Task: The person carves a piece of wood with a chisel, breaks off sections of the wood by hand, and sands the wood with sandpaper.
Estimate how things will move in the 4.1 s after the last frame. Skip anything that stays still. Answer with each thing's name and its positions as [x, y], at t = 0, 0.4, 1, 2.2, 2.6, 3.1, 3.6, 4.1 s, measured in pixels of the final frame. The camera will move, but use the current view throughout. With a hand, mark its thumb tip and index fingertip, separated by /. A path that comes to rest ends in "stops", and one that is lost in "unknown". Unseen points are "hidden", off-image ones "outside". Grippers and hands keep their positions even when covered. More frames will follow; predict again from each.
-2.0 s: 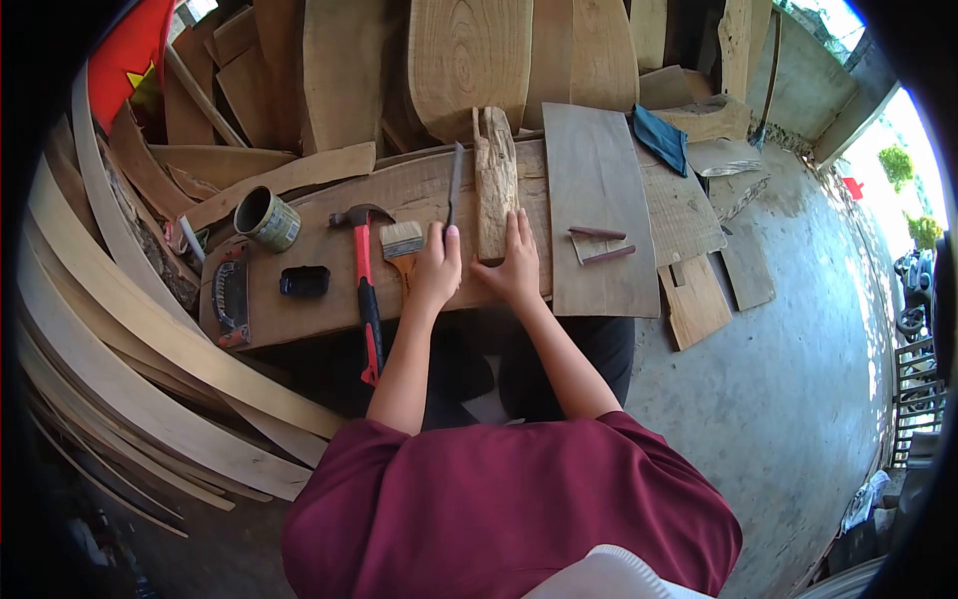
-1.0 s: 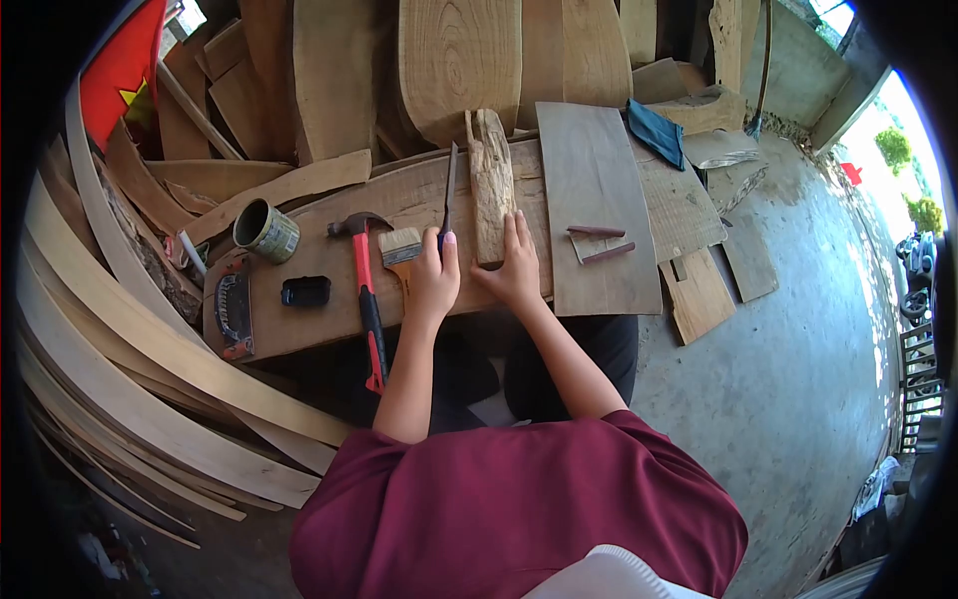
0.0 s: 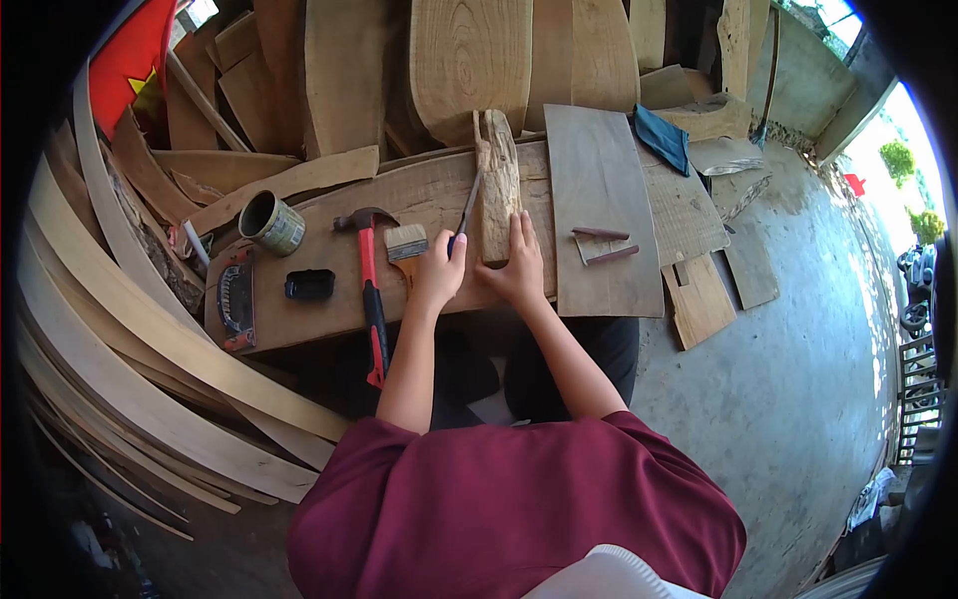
left hand: [463, 240]/[457, 250] [455, 246]/[447, 237] [467, 246]/[460, 228] [465, 241]/[461, 222] [473, 250]/[466, 232] stops

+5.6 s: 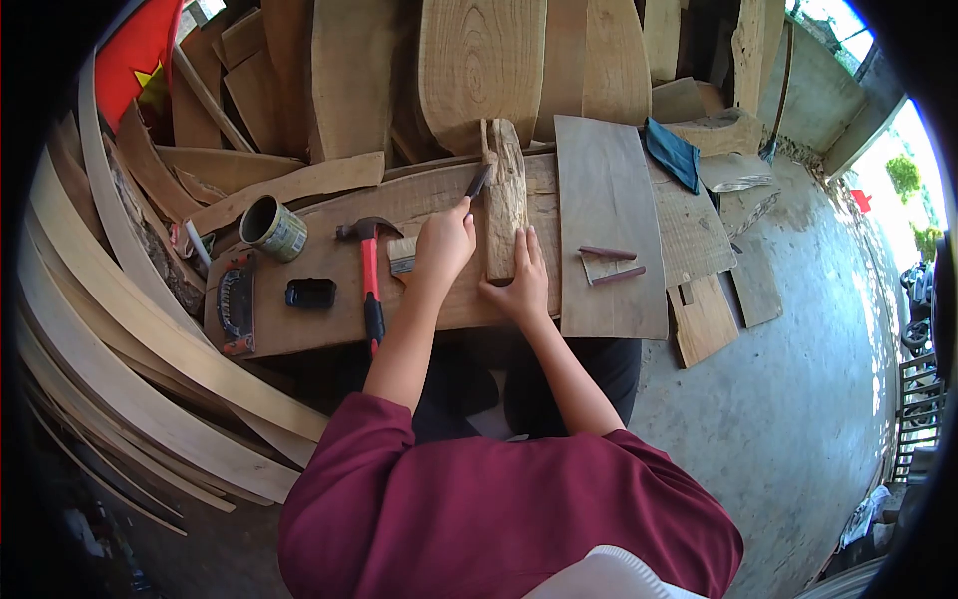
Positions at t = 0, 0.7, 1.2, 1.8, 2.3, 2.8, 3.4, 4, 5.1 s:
blue-handled chisel: [472, 192] [473, 186] [476, 166] [485, 174] [490, 159] [492, 167] [496, 166] [494, 157] [493, 152]
left hand: [467, 216]/[466, 201] [471, 210]/[469, 196] [478, 188]/[473, 177] [484, 196]/[481, 182] [492, 182]/[486, 169] [493, 186]/[486, 179] [499, 192]/[490, 177] [496, 183]/[490, 174] [505, 179]/[498, 180]

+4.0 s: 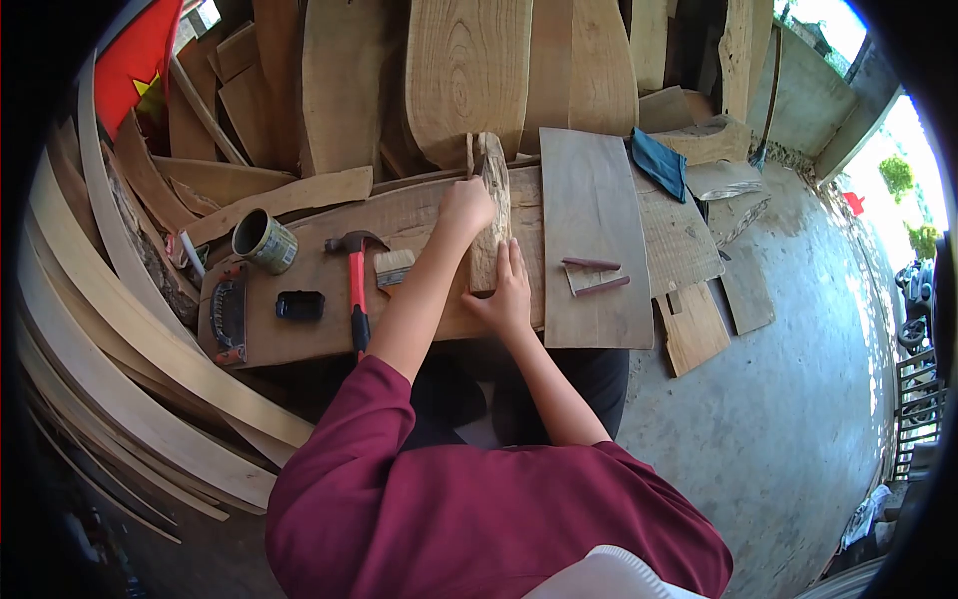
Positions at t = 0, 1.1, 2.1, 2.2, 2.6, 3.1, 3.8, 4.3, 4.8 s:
blue-handled chisel: [477, 171] [476, 165] [417, 282] [425, 298] stops
left hand: [480, 197]/[475, 188] [489, 192]/[482, 193] [443, 335]/[437, 308] [443, 350]/[435, 327] [395, 412]/[388, 381] [302, 415]/[305, 379] [450, 250]/[446, 242] [464, 245]/[463, 234] [477, 189]/[469, 177]
right hand: [467, 295]/[506, 241] [466, 294]/[506, 241] [466, 289]/[507, 238] [467, 289]/[507, 238] [466, 289]/[507, 238] [460, 288]/[501, 236] [461, 290]/[504, 238] [493, 204]/[511, 192] [488, 211]/[497, 203]

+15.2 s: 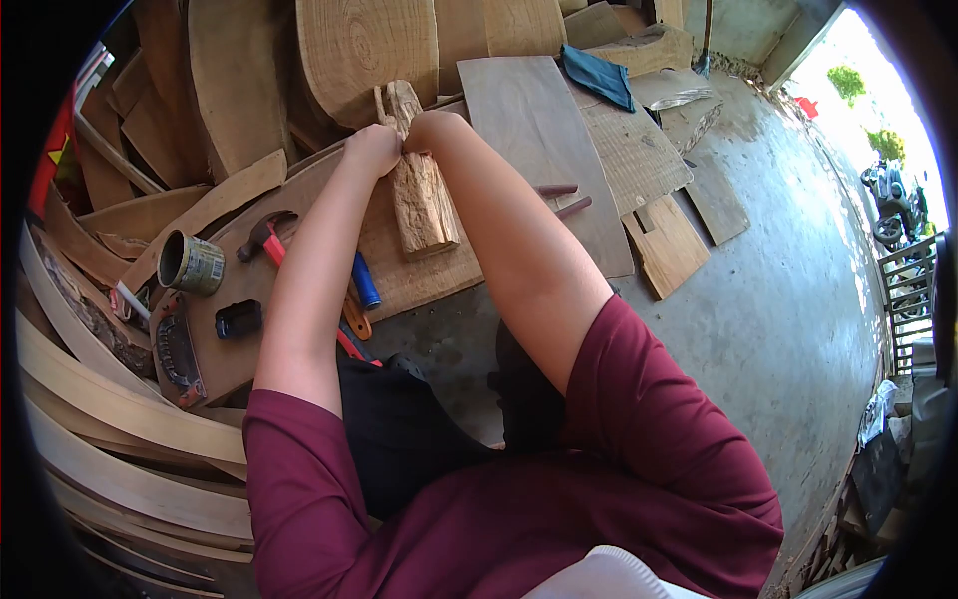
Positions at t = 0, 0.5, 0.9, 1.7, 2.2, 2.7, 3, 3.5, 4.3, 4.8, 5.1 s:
rough pale piece of wood: [416, 171] [417, 171] [417, 171] [417, 172] [418, 175] [413, 180] [408, 192] [405, 196] [408, 187] [417, 188] [422, 186]
left hand: [400, 137]/[387, 146] [401, 137]/[387, 146] [401, 137]/[387, 146] [401, 135]/[387, 146] [400, 145]/[385, 150] [438, 232]/[438, 196] [441, 225]/[439, 191] [476, 241]/[424, 192] [461, 234]/[437, 196] [458, 244]/[439, 201] [456, 245]/[439, 203]

